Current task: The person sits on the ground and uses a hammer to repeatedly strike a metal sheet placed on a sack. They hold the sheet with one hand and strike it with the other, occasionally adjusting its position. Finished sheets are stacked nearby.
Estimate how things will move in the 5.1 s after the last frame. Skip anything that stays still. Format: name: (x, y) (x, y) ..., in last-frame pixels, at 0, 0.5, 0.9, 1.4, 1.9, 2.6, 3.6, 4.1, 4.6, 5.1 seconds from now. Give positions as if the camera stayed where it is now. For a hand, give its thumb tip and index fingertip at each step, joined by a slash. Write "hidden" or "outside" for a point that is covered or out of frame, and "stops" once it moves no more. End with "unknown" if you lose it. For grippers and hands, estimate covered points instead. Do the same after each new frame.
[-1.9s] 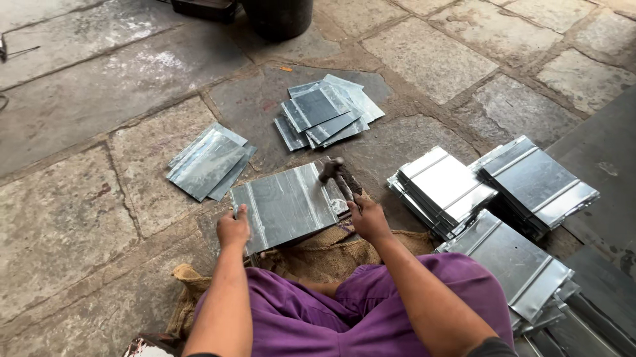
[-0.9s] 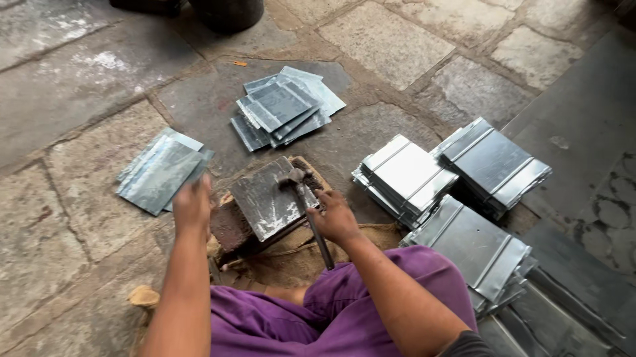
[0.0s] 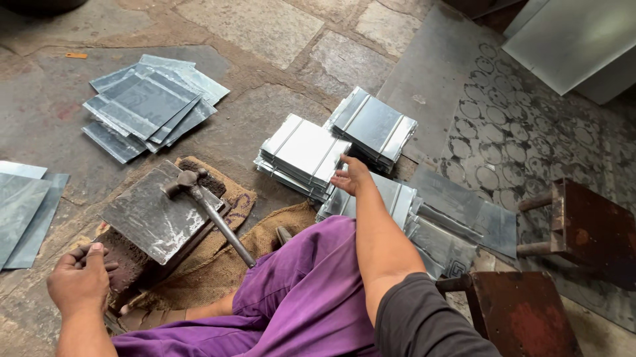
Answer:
claw hammer: (207, 206) (207, 206) (207, 206) (207, 206) (207, 206) (207, 206) (207, 206) (214, 206) (225, 210) (221, 208)
ribbed galvanized metal sheet: (305, 148) (305, 148) (307, 145) (304, 145) (304, 140) (309, 140) (130, 245) (119, 243) (118, 243) (108, 239)
left hand: (96, 243)/(96, 247) (97, 243)/(97, 246) (93, 246)/(93, 248) (93, 247)/(92, 249) (94, 245)/(94, 248) (104, 235)/(105, 238) (56, 256)/(67, 265) (56, 259)/(31, 266) (51, 261)/(35, 261) (36, 262)/(27, 266)
right hand: (342, 155)/(344, 163) (338, 155)/(343, 162) (339, 153)/(344, 161) (340, 153)/(345, 159) (336, 154)/(340, 160) (334, 151)/(336, 148) (246, 182)/(248, 163) (224, 212)/(231, 194) (233, 208)/(234, 202) (227, 218)/(226, 210)

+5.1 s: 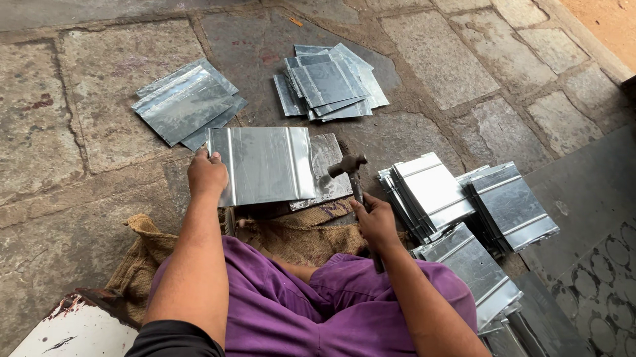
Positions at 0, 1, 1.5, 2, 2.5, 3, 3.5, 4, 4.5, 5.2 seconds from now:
claw hammer: (358, 193) (373, 189) (344, 187) (339, 198) (362, 183) (374, 187) (529, 220) (531, 159) (362, 162) (392, 145)
left hand: (215, 153)/(204, 151) (209, 154)/(205, 156) (210, 153)/(207, 158) (211, 150)/(205, 150) (214, 152)/(210, 153) (215, 153)/(212, 157) (216, 152)/(215, 159) stops
right hand: (354, 204)/(353, 197) (360, 204)/(361, 192) (344, 206)/(345, 194) (345, 215)/(347, 199) (365, 206)/(365, 196) (369, 200)/(372, 197) (445, 208)/(452, 195) (481, 196)/(486, 180) (365, 190)/(365, 190) (390, 176)/(374, 191)

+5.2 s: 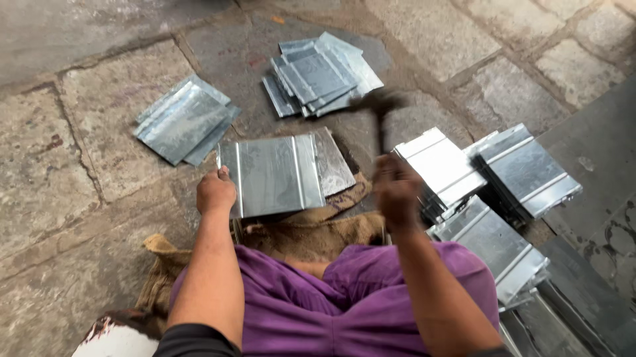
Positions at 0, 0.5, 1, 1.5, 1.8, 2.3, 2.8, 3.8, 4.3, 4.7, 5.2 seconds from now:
claw hammer: (382, 131) (339, 162) (334, 156) (389, 161) (352, 167) (392, 142) (347, 157) (370, 163) (377, 150) (342, 178) (344, 169)
ribbed galvanized metal sheet: (271, 176) (269, 174) (269, 174) (269, 175) (267, 172) (272, 176) (270, 179) (273, 157) (259, 163) stops
left hand: (223, 167)/(223, 174) (222, 167)/(222, 171) (221, 167)/(221, 174) (220, 166)/(219, 172) (218, 166)/(220, 172) (224, 166)/(223, 172) (224, 168)/(218, 176) (236, 168)/(225, 177) (231, 165)/(211, 168) stops
right hand: (388, 162)/(375, 179) (348, 174)/(345, 176) (343, 169)/(344, 165) (384, 183)/(373, 187) (358, 193)/(358, 185) (388, 178)/(380, 171) (349, 177)/(351, 175) (365, 179)/(363, 184) (378, 183)/(384, 165) (350, 197)/(350, 188) (348, 191)/(350, 179)

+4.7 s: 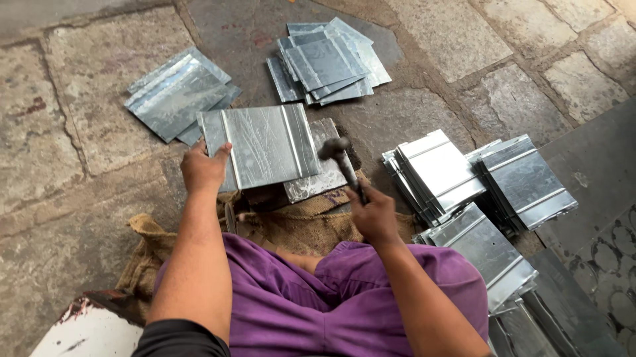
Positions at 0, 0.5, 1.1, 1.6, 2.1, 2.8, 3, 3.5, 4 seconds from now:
claw hammer: (346, 169) (349, 160) (365, 155) (379, 151) (379, 151) (371, 175) (367, 159) (353, 158) (362, 151)
ribbed galvanized metal sheet: (259, 147) (258, 150) (262, 150) (265, 153) (268, 159) stops
right hand: (352, 190)/(353, 180) (351, 183)/(354, 171) (361, 189)/(364, 175) (370, 186)/(372, 176) (373, 185)/(376, 173) (363, 193)/(366, 177) (367, 188)/(366, 178) (358, 187)/(362, 173) (364, 182)/(369, 168)

